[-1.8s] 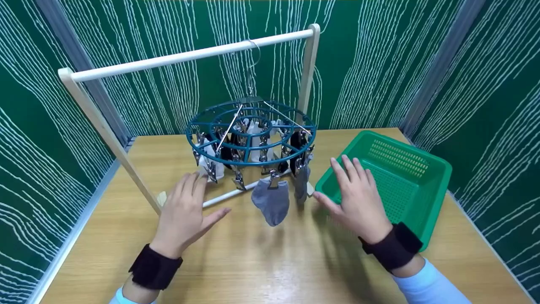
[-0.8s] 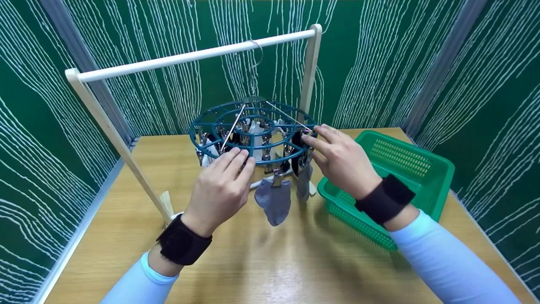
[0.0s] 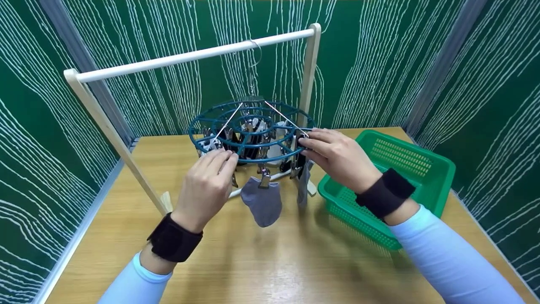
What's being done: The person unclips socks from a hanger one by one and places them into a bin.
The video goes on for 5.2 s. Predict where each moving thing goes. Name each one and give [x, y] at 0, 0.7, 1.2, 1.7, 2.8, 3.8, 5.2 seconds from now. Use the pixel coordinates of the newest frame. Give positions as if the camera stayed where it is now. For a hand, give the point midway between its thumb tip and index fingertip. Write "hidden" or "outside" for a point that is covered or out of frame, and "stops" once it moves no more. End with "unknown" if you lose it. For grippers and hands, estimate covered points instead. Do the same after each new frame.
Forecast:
gray sock: [263, 201] [263, 201] [263, 201] [263, 201] [263, 201] [272, 200] [289, 222]
left hand: [243, 158] [266, 174] [276, 173] [280, 178] [280, 174] [279, 173] [274, 172]
right hand: [313, 146] [310, 146] [312, 147] [311, 148] [302, 193] [282, 202] [297, 203]

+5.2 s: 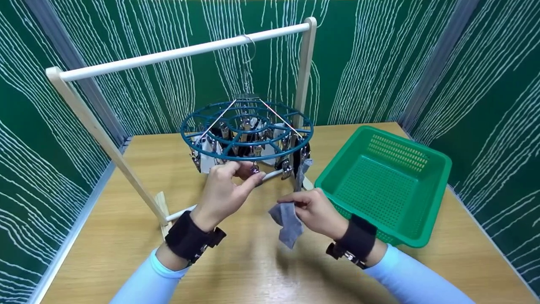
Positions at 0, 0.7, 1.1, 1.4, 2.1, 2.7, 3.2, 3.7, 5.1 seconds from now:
gray sock: [287, 223] [320, 187] [342, 162] [353, 155] [362, 168] [351, 186] stops
right hand: [295, 202] [329, 166] [352, 143] [366, 136] [378, 153] [369, 179] [369, 180] [357, 155] [319, 128]

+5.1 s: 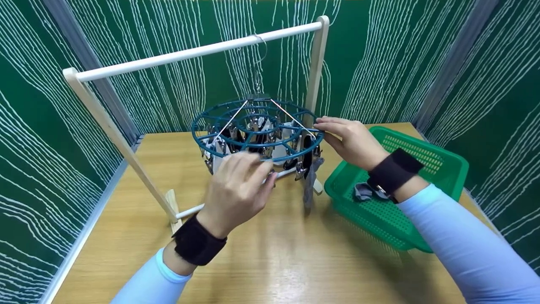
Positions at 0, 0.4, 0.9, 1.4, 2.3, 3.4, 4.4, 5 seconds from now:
left hand: [284, 167] [285, 152] [264, 151] [246, 150] [219, 143] [242, 160] [281, 173] [282, 177]
right hand: [329, 129] [329, 130] [328, 134] [327, 131] [323, 137] [320, 139] stops

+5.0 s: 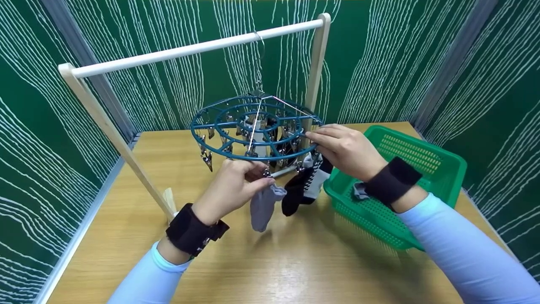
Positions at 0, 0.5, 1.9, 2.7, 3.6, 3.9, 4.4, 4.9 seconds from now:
gray sock: [265, 207] [265, 207] [265, 207] [274, 205] [279, 206] [283, 224] [297, 215] [317, 198]
right hand: [321, 139] [323, 145] [293, 207] [283, 210] [293, 211] [298, 208] [308, 201] [333, 182]

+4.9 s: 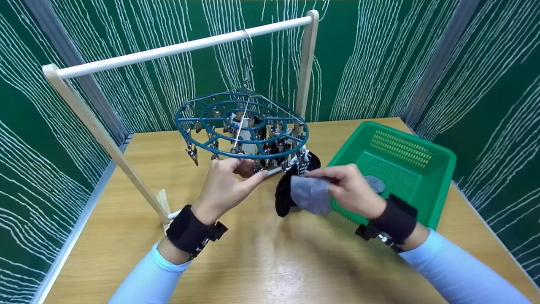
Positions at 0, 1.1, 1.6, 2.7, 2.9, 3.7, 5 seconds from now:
gray sock: [310, 193] [362, 146] [375, 156] [362, 176] [367, 180] [367, 180] hidden
right hand: [326, 178] [380, 132] [392, 141] [375, 173] [371, 166] [344, 139] [310, 137]

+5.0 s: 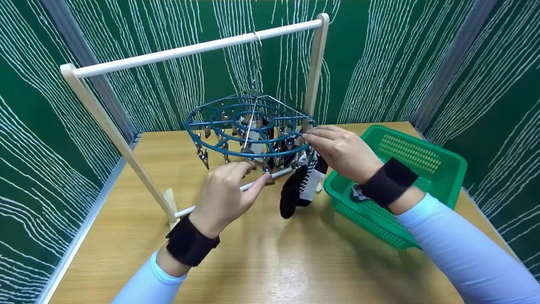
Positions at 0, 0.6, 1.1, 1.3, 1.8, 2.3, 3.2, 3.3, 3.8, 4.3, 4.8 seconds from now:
left hand: [272, 173] [281, 154] [263, 153] [259, 153] [247, 155] [241, 155] [269, 170] [271, 170] [276, 173] stops
right hand: [318, 140] [317, 140] [312, 144] [309, 146] [314, 139] [311, 147] [310, 148] [310, 148] [310, 148] [311, 151] [318, 156]

